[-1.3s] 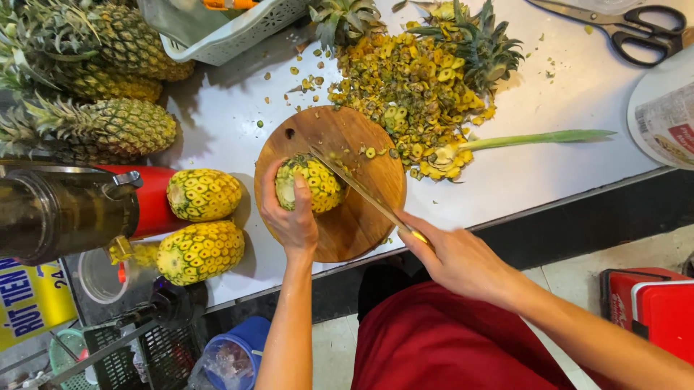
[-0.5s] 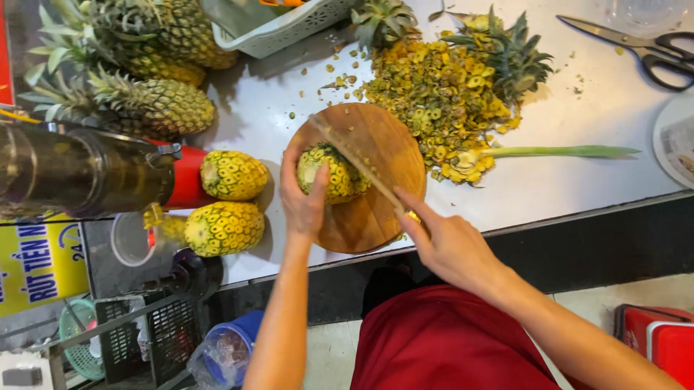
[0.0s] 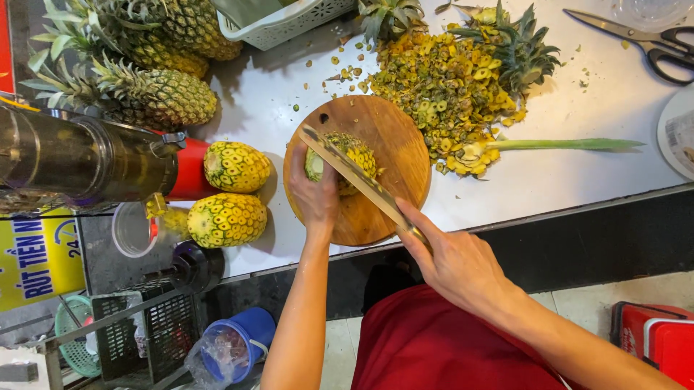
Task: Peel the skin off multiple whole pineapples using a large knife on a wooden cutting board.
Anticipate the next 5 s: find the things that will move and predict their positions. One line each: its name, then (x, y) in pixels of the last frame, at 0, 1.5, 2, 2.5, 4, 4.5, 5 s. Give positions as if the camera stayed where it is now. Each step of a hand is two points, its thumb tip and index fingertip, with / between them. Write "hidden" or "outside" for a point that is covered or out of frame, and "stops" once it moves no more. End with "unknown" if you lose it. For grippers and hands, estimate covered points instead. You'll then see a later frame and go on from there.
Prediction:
large knife: (367, 187) (376, 170) (391, 178) (418, 182) (368, 158) (403, 187) (423, 159)
left hand: (329, 153)/(317, 143) (330, 153)/(316, 137) (331, 156)/(318, 140) (340, 160)/(321, 122) (339, 152)/(323, 138) (337, 152)/(327, 136) (344, 160)/(339, 125)
right hand: (405, 238)/(401, 196) (407, 217)/(404, 190) (416, 213)/(407, 194) (430, 202)/(427, 176) (402, 203)/(398, 176) (434, 224)/(422, 203) (435, 187)/(429, 166)

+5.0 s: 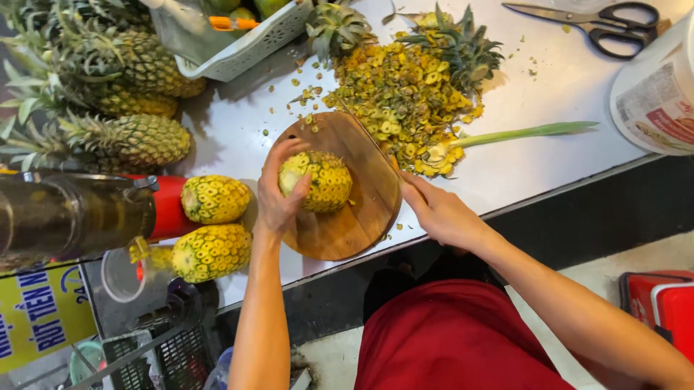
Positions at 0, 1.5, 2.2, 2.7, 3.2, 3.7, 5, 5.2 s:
large knife: (387, 163) (345, 179) (364, 184) (393, 185) (344, 198) (326, 173) (358, 180) (376, 178)
left hand: (310, 177)/(300, 144) (300, 167)/(286, 157) (304, 170)/(292, 158) (315, 180)/(297, 149) (307, 167)/(287, 158) (304, 171)/(289, 160) (302, 175)/(292, 157) (313, 184)/(297, 147)
right hand: (401, 188)/(395, 168) (379, 218)/(375, 194) (392, 211)/(384, 195) (405, 209)/(400, 186) (384, 246)/(378, 207) (363, 212)/(361, 182) (385, 203)/(380, 192) (402, 206)/(396, 187)

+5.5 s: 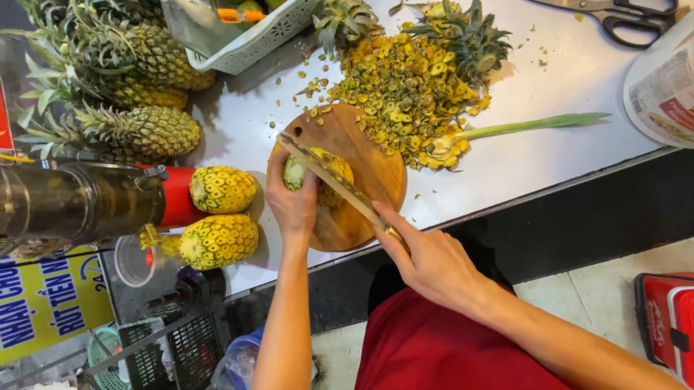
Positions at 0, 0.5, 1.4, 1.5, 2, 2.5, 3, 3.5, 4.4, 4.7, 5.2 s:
large knife: (342, 187) (336, 176) (359, 184) (344, 169) (364, 177) (360, 192) (403, 155) (351, 160) (445, 101) (477, 127) (531, 107)
peeled yellow pineapple: (319, 177) (319, 175) (314, 176) (312, 178) (311, 183) (292, 196) (274, 190) (299, 163) (261, 165) stops
left hand: (312, 164)/(294, 151) (311, 160)/(291, 148) (309, 162)/(295, 150) (306, 163)/(294, 151) (296, 170)/(286, 155) (271, 209)/(255, 189) (256, 201)/(234, 185) (318, 184)/(280, 144) (457, 176)/(489, 123) (440, 152)/(481, 101) (404, 111)/(404, 62)
right hand: (384, 238)/(379, 202) (379, 227)/(374, 193) (391, 223)/(385, 197) (374, 203)/(371, 182) (390, 196)/(384, 202) (392, 225)/(391, 210) (426, 191)/(439, 211) (372, 179)/(374, 189) (477, 177)/(511, 105) (502, 189)/(542, 109) (556, 196)/(627, 120)

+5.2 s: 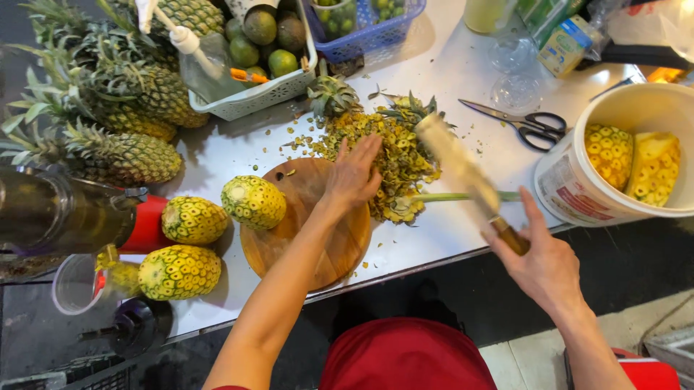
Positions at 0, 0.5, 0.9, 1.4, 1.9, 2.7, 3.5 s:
large knife: (468, 177) (462, 138) (461, 135) (461, 135) (461, 135) hidden hidden
small leafy pineapple crown: (333, 96) (330, 91) (331, 86) (337, 128) (311, 194) outside outside
large leafy pineapple crown: (418, 115) (418, 115) (415, 129) (413, 116) (371, 165) outside hidden
left hand: (375, 172)/(377, 136) (353, 102)/(307, 78) (346, 98)/(319, 81) (326, 137)/(328, 125) (299, 206)/(308, 192) outside outside
right hand: (489, 241)/(529, 187) (448, 181)/(477, 142) (415, 145)/(437, 117) (440, 125)/(434, 120) (406, 164)/(394, 159) (163, 379)/(157, 377) outside

